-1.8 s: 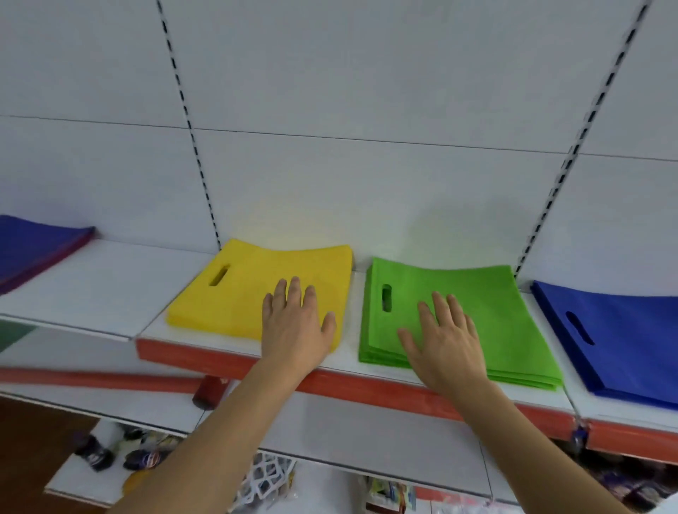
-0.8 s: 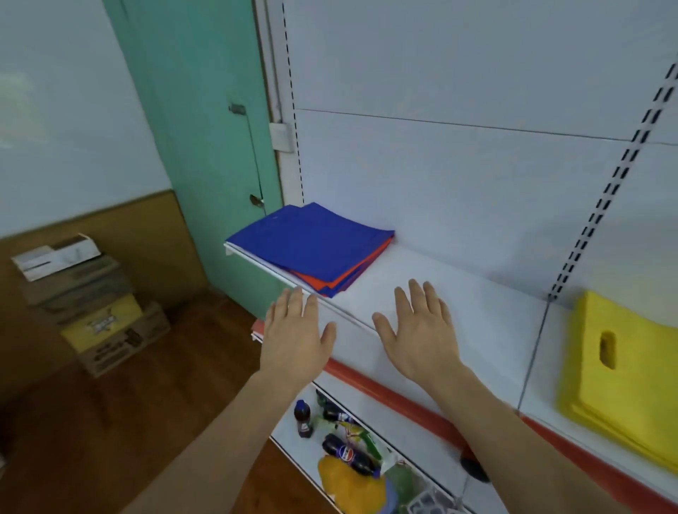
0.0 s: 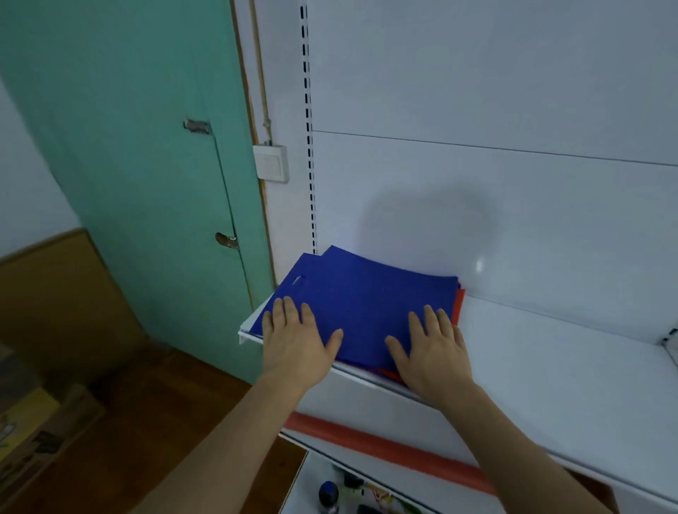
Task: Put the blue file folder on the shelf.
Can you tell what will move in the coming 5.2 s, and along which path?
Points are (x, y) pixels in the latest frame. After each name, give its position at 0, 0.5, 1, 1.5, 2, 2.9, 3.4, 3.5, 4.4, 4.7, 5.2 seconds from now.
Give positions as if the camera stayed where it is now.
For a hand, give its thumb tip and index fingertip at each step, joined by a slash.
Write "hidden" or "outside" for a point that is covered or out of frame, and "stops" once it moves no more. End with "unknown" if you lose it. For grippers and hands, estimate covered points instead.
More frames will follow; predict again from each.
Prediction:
blue flat bags with cut-out handle: (366, 305) (394, 319) (391, 319) (428, 328) (449, 303) (472, 293) (653, 405) outside hidden hidden outside
left hand: (339, 329)/(303, 302) (354, 333)/(348, 314) (354, 326)/(336, 307) (370, 338)/(367, 315) (364, 281)/(354, 271) (361, 258)/(368, 247) (509, 331)/(525, 319) (583, 367)/(603, 348) outside unknown
right hand: (390, 337)/(415, 312) (423, 331)/(452, 335) (443, 333)/(452, 342) (478, 355)/(484, 334) (523, 316)/(524, 317) (548, 344)/(572, 326) outside outside unknown

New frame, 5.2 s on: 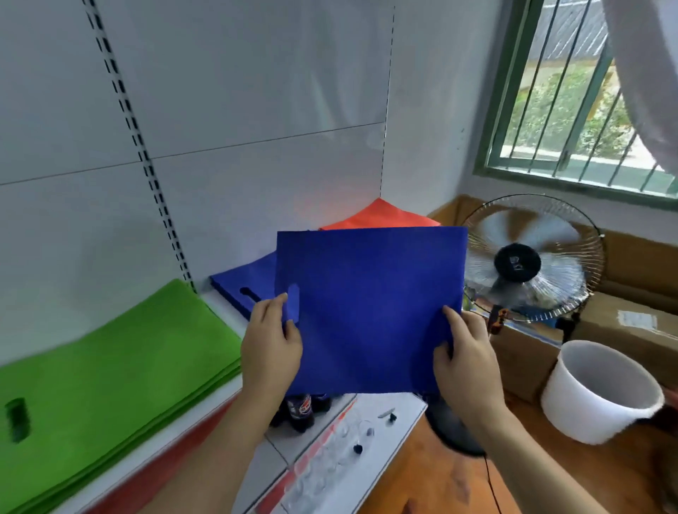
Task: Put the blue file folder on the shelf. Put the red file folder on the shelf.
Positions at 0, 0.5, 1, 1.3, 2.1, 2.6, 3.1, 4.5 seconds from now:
blue flat bags with cut-out handle: (371, 311) (311, 275) (289, 291) (289, 292) (276, 278) stops
left hand: (288, 323)/(283, 298) (256, 298)/(243, 280) (270, 298)/(236, 307) (269, 304)/(241, 311) (194, 372)/(137, 381) outside unknown
right hand: (447, 350)/(448, 313) (381, 266)/(372, 248) (340, 275)/(340, 259) (338, 274)/(339, 264) (265, 327)/(252, 300) outside unknown

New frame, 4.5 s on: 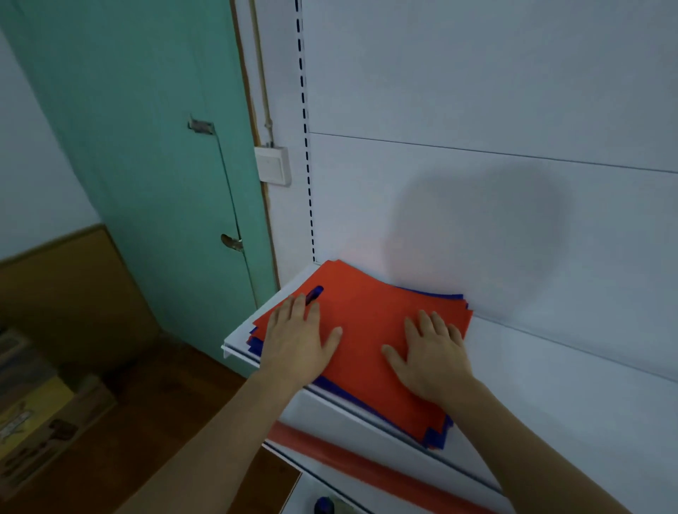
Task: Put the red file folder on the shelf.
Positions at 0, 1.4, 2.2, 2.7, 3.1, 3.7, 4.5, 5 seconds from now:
red flat bags with cut-out handle: (366, 334) (401, 349) (448, 300) (483, 338) outside hidden hidden hidden
left hand: (339, 327)/(315, 303) (338, 370)/(360, 316) (336, 278)/(342, 271) (365, 292)/(378, 307) (557, 405)/(597, 404) unknown
right hand: (384, 345)/(409, 316) (461, 396)/(470, 374) (515, 365)/(542, 357) (595, 464)/(613, 438) outside unknown

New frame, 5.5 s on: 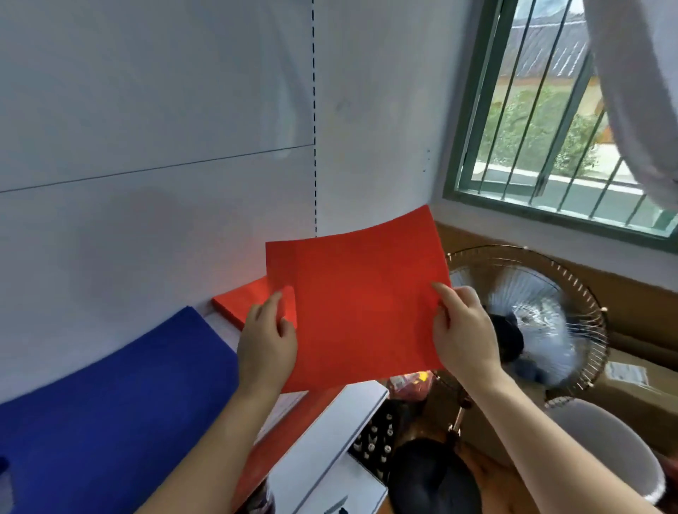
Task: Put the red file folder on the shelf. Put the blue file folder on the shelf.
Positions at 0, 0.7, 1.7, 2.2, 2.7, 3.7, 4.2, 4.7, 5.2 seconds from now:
red flat bags with cut-out handle: (358, 307) (308, 302) (300, 302) stops
left hand: (281, 320)/(277, 292) (263, 326)/(252, 329) (235, 349)/(189, 341) outside unknown
right hand: (445, 313)/(438, 285) (355, 275)/(344, 268) (298, 311)/(291, 289) outside unknown

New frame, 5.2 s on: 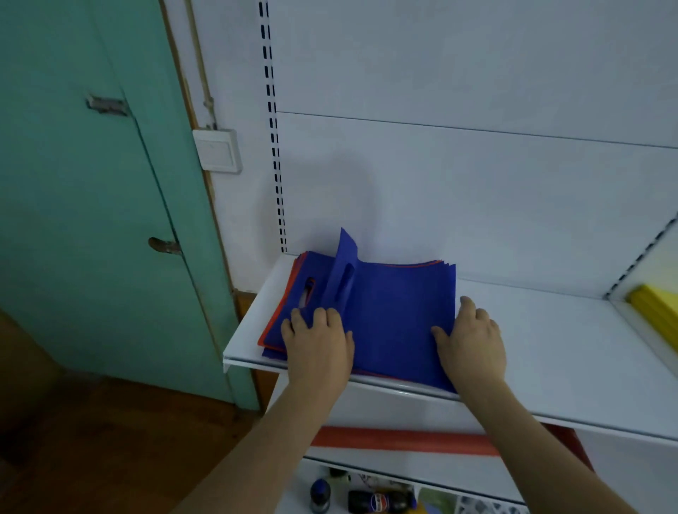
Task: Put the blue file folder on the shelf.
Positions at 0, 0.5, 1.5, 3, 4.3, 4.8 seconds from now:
blue flat bags with cut-out handle: (381, 316) (421, 318) (466, 263) outside outside outside
left hand: (349, 333)/(329, 310) (379, 341)/(377, 299) (371, 241)/(374, 237) outside outside outside
right hand: (436, 332)/(463, 310) (496, 332)/(491, 325) (550, 303)/(554, 293) outside outside outside

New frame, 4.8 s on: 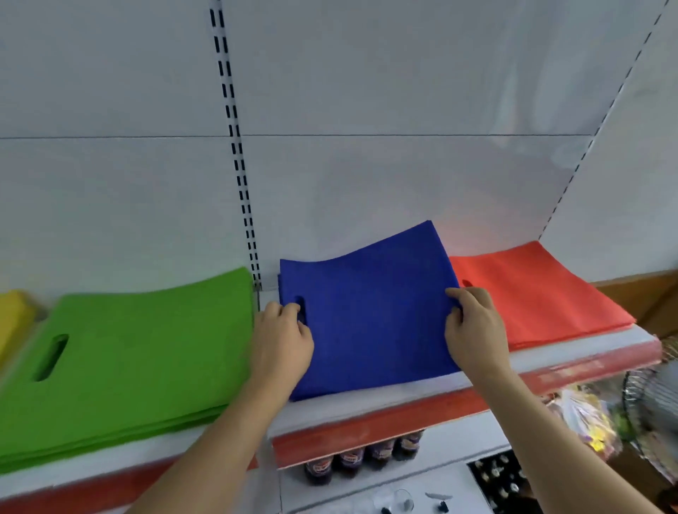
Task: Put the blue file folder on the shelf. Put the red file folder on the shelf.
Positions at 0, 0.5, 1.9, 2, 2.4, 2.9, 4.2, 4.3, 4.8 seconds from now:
blue flat bags with cut-out handle: (371, 318) (375, 322) (226, 365) hidden hidden hidden hidden hidden hidden
left hand: (296, 327)/(294, 313) (327, 334)/(293, 322) outside outside unknown
right hand: (460, 313)/(450, 295) (412, 326)/(430, 307) outside outside outside outside outside outside outside

